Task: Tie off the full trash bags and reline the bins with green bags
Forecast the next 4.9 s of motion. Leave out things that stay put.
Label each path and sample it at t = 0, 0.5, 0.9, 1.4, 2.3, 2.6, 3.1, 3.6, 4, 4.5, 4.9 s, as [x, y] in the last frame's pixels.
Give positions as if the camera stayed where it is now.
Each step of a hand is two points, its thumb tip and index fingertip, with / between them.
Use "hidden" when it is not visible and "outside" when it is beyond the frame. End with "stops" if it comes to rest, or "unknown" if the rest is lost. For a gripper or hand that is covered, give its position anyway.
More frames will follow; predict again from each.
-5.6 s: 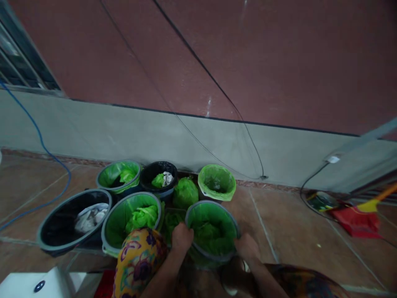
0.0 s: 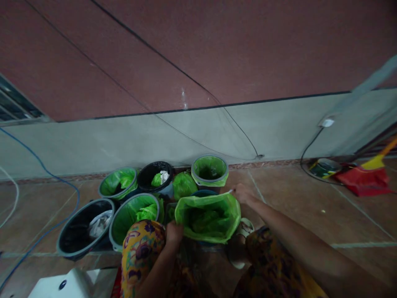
left hand: [182, 222]/[183, 226] [188, 199]/[186, 200] [189, 186]/[186, 190] [201, 177]/[198, 172] unknown
right hand: [232, 194]/[233, 197] [218, 183]/[216, 187] [218, 179]/[215, 182] [203, 191]/[200, 176] [202, 175]/[204, 183] [207, 173]/[208, 179] [202, 181]/[201, 182] [207, 203]/[206, 199] [213, 213]/[218, 215] [205, 200]/[203, 201] [208, 203]/[204, 202]

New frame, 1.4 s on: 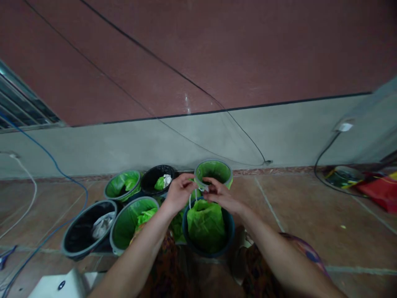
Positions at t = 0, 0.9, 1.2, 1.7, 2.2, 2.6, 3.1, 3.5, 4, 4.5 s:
right hand: [202, 199]/[200, 183] [202, 183]/[204, 191] [207, 180]/[208, 187] [202, 188]/[201, 190] [208, 212]/[206, 207] [214, 223]/[219, 226] [205, 209]/[204, 210] [208, 212]/[204, 210] [208, 197]/[206, 200] [213, 197]/[215, 201]

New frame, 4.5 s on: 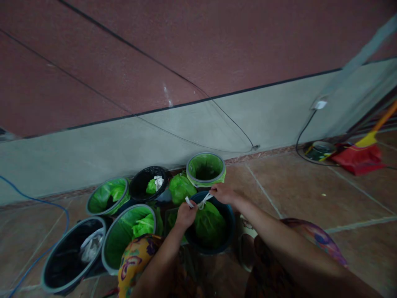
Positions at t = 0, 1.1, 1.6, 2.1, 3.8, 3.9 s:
filled green drawstring trash bag: [209, 224] [211, 226] [210, 227] [210, 227] [199, 230] [199, 229]
left hand: [198, 207]/[197, 211] [206, 199]/[204, 204] [204, 200]/[200, 201] [203, 206]/[202, 204] [195, 198]/[195, 202] [193, 196]/[192, 200]
right hand: [210, 192]/[212, 196] [208, 183]/[203, 180] [205, 201]/[205, 204] [207, 204]/[204, 206] [202, 216]/[195, 206] [201, 212]/[194, 205]

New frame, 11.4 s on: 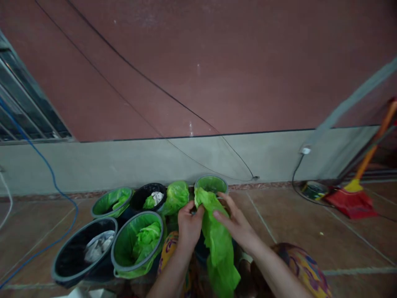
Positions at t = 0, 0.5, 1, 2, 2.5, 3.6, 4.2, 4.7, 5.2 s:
empty green trash bag: [217, 236] [217, 233] [210, 227] [269, 270] [279, 289] [255, 279] [270, 239] [258, 226] [235, 206]
left hand: [206, 205]/[206, 204] [186, 214]/[183, 209] [164, 211]/[164, 210] outside [244, 294]/[246, 274] [208, 238]/[200, 240] [203, 210]/[205, 206] [220, 209]/[219, 215] [187, 190]/[185, 194]
right hand: [213, 210]/[216, 192] [236, 217]/[235, 217] [251, 215]/[253, 213] unknown

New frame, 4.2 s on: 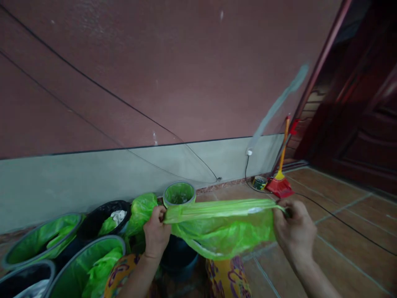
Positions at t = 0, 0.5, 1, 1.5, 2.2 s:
empty green trash bag: [220, 227] [213, 219] [198, 207] [185, 191] [188, 220]
left hand: [166, 217]/[168, 212] [184, 212]/[184, 219] [150, 201]/[149, 206] [143, 214]/[147, 212] [138, 242]/[144, 245]
right hand: [276, 208]/[277, 207] [233, 180]/[232, 182] unknown

